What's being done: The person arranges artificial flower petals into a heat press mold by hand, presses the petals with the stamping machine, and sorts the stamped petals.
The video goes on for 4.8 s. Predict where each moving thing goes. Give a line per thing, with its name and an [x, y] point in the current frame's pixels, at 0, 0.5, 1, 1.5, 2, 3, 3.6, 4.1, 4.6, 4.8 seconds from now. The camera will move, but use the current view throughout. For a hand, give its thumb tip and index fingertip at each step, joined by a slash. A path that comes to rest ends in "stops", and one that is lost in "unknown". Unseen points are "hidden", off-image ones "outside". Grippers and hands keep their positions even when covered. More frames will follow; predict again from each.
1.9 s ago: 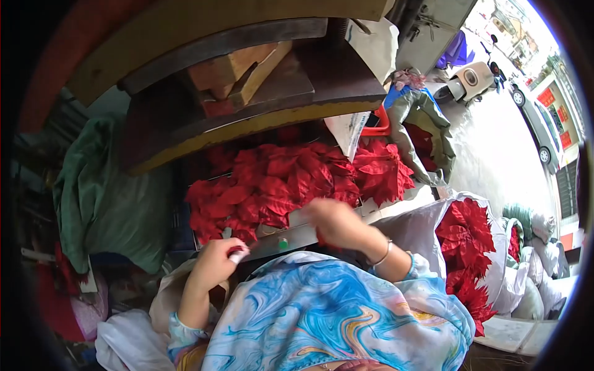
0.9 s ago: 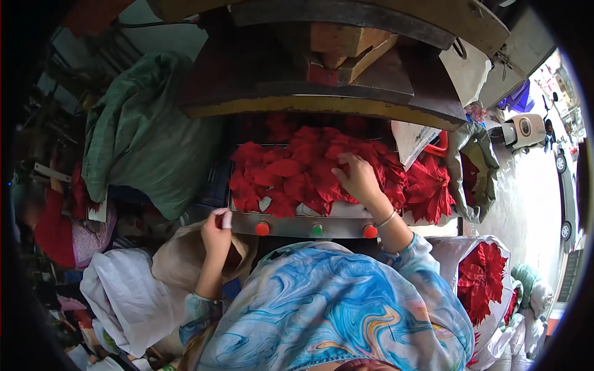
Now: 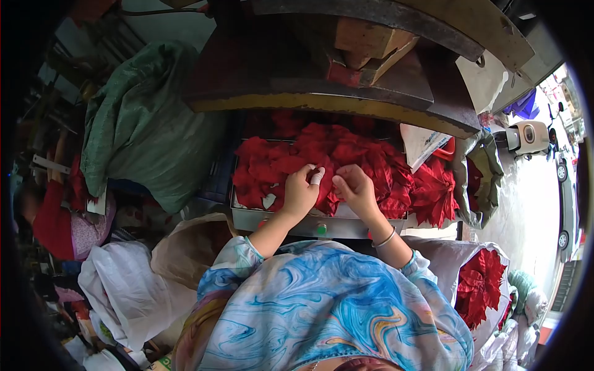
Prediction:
stack of flat red petals: [314, 175] [312, 173] [313, 170] [334, 105] [327, 102] [309, 159] [307, 150] [298, 144] [303, 159] [302, 158]
red fabric petal: hidden hidden hidden hidden [375, 117] [333, 112] stops
left hand: [325, 171]/[317, 170] [329, 175]/[321, 168] [330, 174]/[323, 170] [340, 106]/[327, 92] [337, 112]/[323, 81] [316, 157]/[326, 153] [320, 148]/[324, 148] [314, 144]/[316, 143] [312, 155]/[325, 149] [311, 154]/[321, 149]
right hand: [333, 180]/[339, 174] [361, 162]/[363, 163] [373, 160]/[377, 157] [372, 181]/[368, 171] [397, 132]/[396, 126] [358, 43]/[356, 35] [358, 57]/[349, 47] [329, 84]/[328, 79] [324, 53]/[329, 50] [329, 51]/[333, 43]

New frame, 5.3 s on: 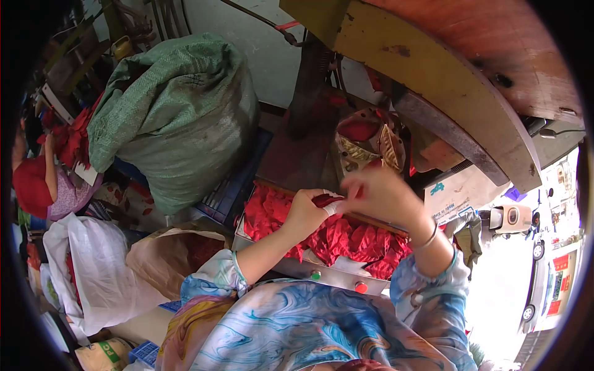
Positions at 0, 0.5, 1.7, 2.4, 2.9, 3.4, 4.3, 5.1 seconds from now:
stack of flat red petals: [325, 199] [322, 214] [327, 205] [345, 230] [342, 217] [359, 210] [365, 178] [378, 157]
red fabric petal: [357, 190] [359, 144] [359, 148] [359, 148] [359, 148] [359, 148] [359, 148] hidden
red fabric petal: hidden hidden [372, 187] hidden hidden [411, 163] stops
red fabric petal: hidden hidden hidden hidden hidden [384, 210] [402, 176] [395, 169]
left hand: [340, 205]/[341, 199] [330, 213]/[341, 207] [344, 207]/[341, 206] [353, 230]/[362, 228] [358, 219]/[357, 216] [377, 216]/[370, 200] [377, 185]/[378, 158] [400, 164]/[395, 155]
right hand: [343, 205]/[348, 190] [369, 142]/[378, 141] [361, 190]/[366, 183] [406, 132]/[410, 115] [397, 143]/[401, 131] [410, 202]/[407, 200] [408, 168]/[403, 165] [404, 159]/[403, 150]

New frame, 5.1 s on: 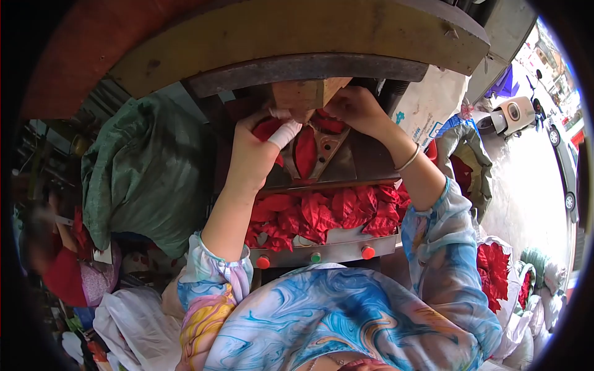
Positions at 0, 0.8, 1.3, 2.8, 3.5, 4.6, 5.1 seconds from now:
stamped red fabric flower: hidden [328, 133] [364, 209] [359, 216] [360, 260] [421, 197] [420, 204]
left hand: [295, 124]/[289, 118] [278, 135]/[280, 121] [298, 118]/[299, 106] [266, 243]/[267, 233] [304, 215]/[311, 214] [215, 283]/[210, 279] [307, 208]/[296, 204]
right hand: [327, 111]/[323, 103] [372, 133]/[371, 136] [375, 224]/[373, 225] [360, 227]/[363, 228] [368, 231]/[360, 229] [445, 189]/[448, 179] [325, 228]/[323, 221]

